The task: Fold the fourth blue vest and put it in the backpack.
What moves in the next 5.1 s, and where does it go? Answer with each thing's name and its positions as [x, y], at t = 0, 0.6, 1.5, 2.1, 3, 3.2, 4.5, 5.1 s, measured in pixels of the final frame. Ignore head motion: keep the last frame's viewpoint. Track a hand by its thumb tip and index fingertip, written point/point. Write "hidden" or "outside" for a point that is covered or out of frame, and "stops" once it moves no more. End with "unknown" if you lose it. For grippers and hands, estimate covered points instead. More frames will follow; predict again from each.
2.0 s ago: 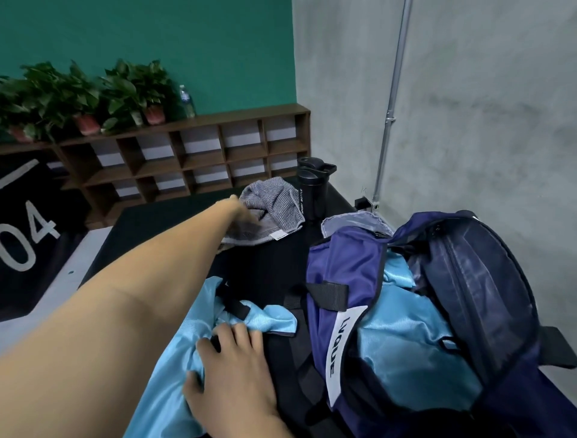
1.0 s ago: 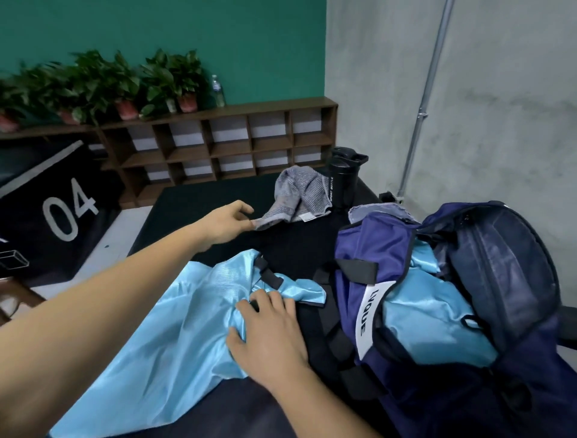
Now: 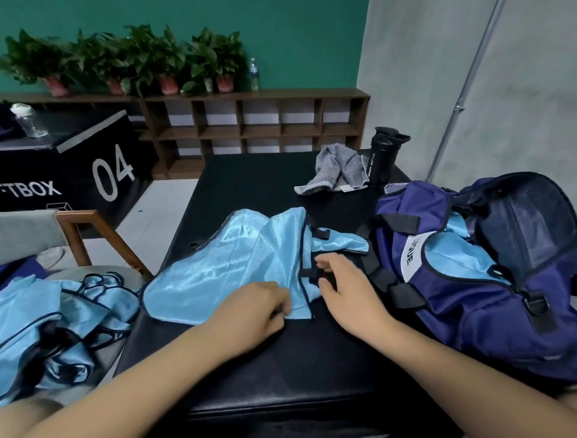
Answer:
light blue vest with black trim: [242, 264] [229, 257] [250, 268] [201, 285] [225, 229] [215, 232] [191, 213] [219, 208]
left hand: [279, 314]/[284, 311] [242, 301]/[227, 299] [255, 279]/[257, 253] [302, 274]/[287, 262] [234, 107]/[230, 112] [195, 37]/[190, 43] outside outside
right hand: [324, 281]/[317, 262] [331, 269]/[334, 267] [319, 248]/[325, 243] [289, 262]/[297, 270] [278, 177]/[286, 175] [254, 176]/[260, 165] [246, 184]/[263, 178] [342, 170]/[340, 155]

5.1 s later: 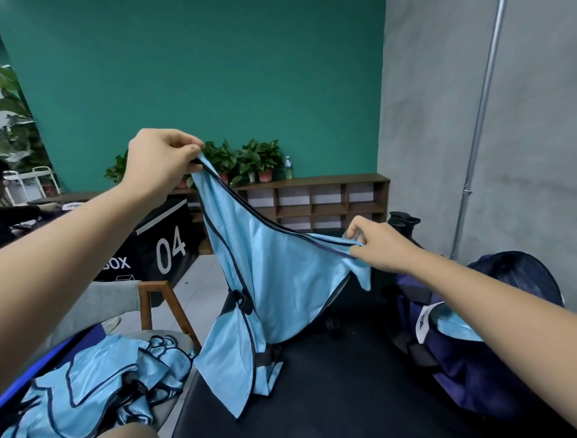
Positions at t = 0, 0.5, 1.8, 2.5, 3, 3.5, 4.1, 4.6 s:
light blue vest with black trim: [270, 280] [267, 281] [261, 224] [271, 249] [286, 339] [290, 370] [298, 366] [299, 357]
left hand: [193, 146]/[201, 145] [188, 178]/[191, 169] outside/[120, 19] outside [204, 164]/[196, 173] [241, 238]/[232, 242] [258, 260]/[250, 263] [257, 257]/[245, 250]
right hand: [355, 252]/[353, 242] [378, 233]/[383, 235] [426, 36]/[428, 24] outside [374, 160]/[377, 146] [336, 229]/[335, 224] [341, 247]/[338, 245] [344, 242]/[344, 237]

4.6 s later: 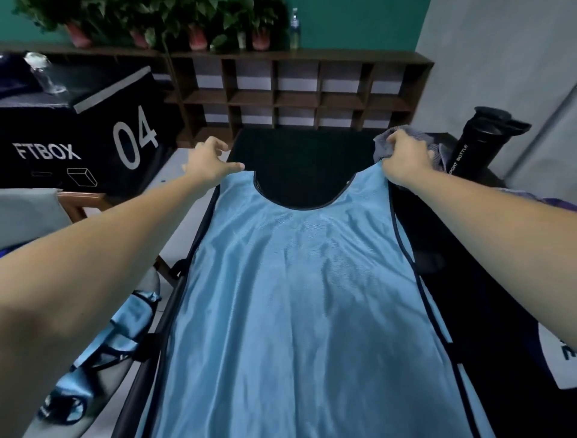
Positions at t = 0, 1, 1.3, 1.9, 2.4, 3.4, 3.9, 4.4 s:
light blue vest with black trim: [302, 312] [320, 327] [309, 381] [317, 386] [310, 391] [318, 389] [314, 385] [307, 377]
left hand: [247, 165]/[227, 152] [350, 411]/[356, 408] outside outside outside outside outside/[283, 435] outside/[139, 397]
right hand: [390, 154]/[390, 144] [460, 390]/[458, 386] outside outside outside outside outside/[403, 434] outside/[349, 374]

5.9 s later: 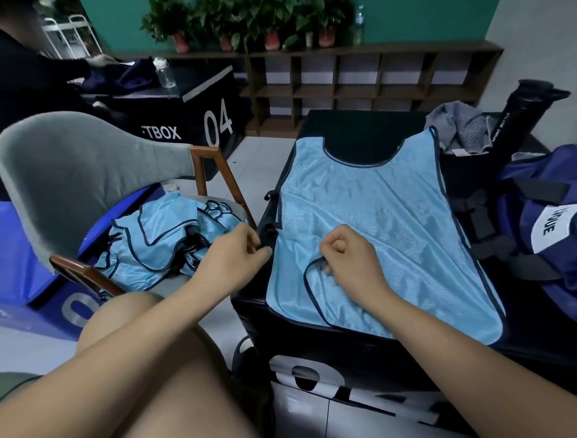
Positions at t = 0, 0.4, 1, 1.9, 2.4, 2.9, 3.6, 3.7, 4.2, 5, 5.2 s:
light blue vest with black trim: [371, 233] [373, 235] [369, 236] [364, 235] [359, 239] [362, 237] [356, 230] [352, 227] [353, 234] [353, 215] [355, 210]
left hand: [269, 248]/[257, 248] [275, 254]/[267, 257] [268, 278]/[247, 265] [258, 270]/[248, 274] [265, 257]/[250, 253] [257, 251]/[249, 259] [304, 151]/[303, 149] [304, 148]/[305, 146] [317, 146]/[313, 142] [313, 101]/[306, 109] [316, 84]/[306, 93]
right hand: [325, 247]/[327, 252] [324, 248]/[327, 252] [318, 249]/[323, 254] [293, 258]/[285, 258] [402, 227]/[405, 214] [453, 227]/[457, 211] [427, 144]/[427, 146] [427, 137]/[428, 138] [409, 142]/[412, 130] [435, 99]/[431, 102] [438, 86]/[436, 87]

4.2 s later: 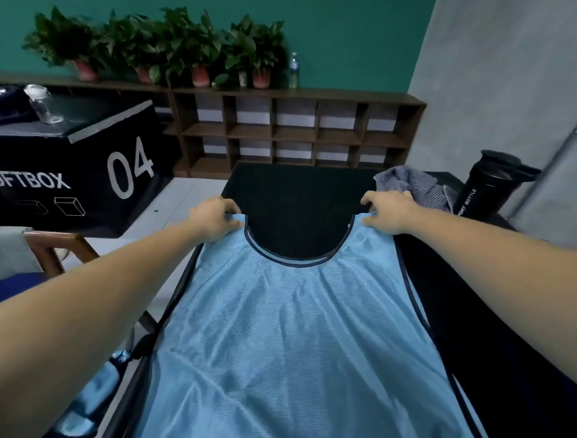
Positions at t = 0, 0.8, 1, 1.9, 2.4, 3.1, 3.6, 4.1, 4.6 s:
light blue vest with black trim: [298, 357] [295, 341] [297, 349] outside outside outside outside outside outside
left hand: [241, 223]/[236, 215] [227, 165]/[218, 176] [225, 148]/[211, 158] outside outside [172, 346]/[147, 361] [167, 307]/[146, 328] [172, 358]/[125, 365] [178, 334]/[155, 338]
right hand: [362, 218]/[364, 201] [391, 170]/[388, 173] [398, 158]/[397, 160] outside outside [426, 429]/[410, 410] [413, 376]/[399, 336] [413, 372]/[403, 327] [434, 368]/[420, 337]

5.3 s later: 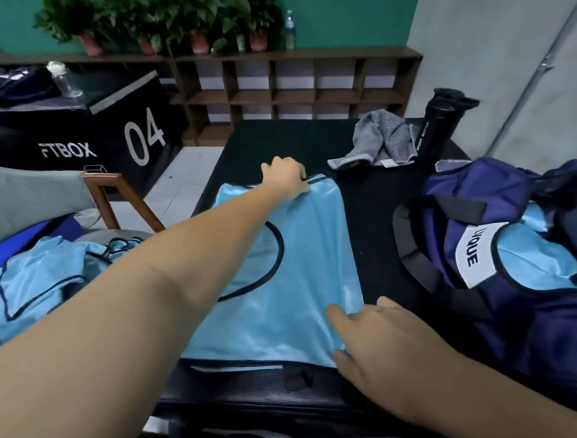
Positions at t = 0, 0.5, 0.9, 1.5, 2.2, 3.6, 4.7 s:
light blue vest with black trim: [281, 271] [279, 267] [284, 271] [281, 268] [277, 269] [285, 310] [273, 301]
left hand: [302, 186]/[302, 187] [306, 186]/[302, 172] [272, 266]/[273, 254] [225, 369]/[237, 333] [221, 334]/[215, 330] [247, 259]/[246, 248] [233, 255]/[239, 242]
right hand: [338, 350]/[343, 335] [328, 365]/[352, 338] [322, 390]/[341, 360] [371, 378]/[350, 364] [366, 331]/[372, 326] [357, 255]/[359, 248] [287, 287]/[285, 256]

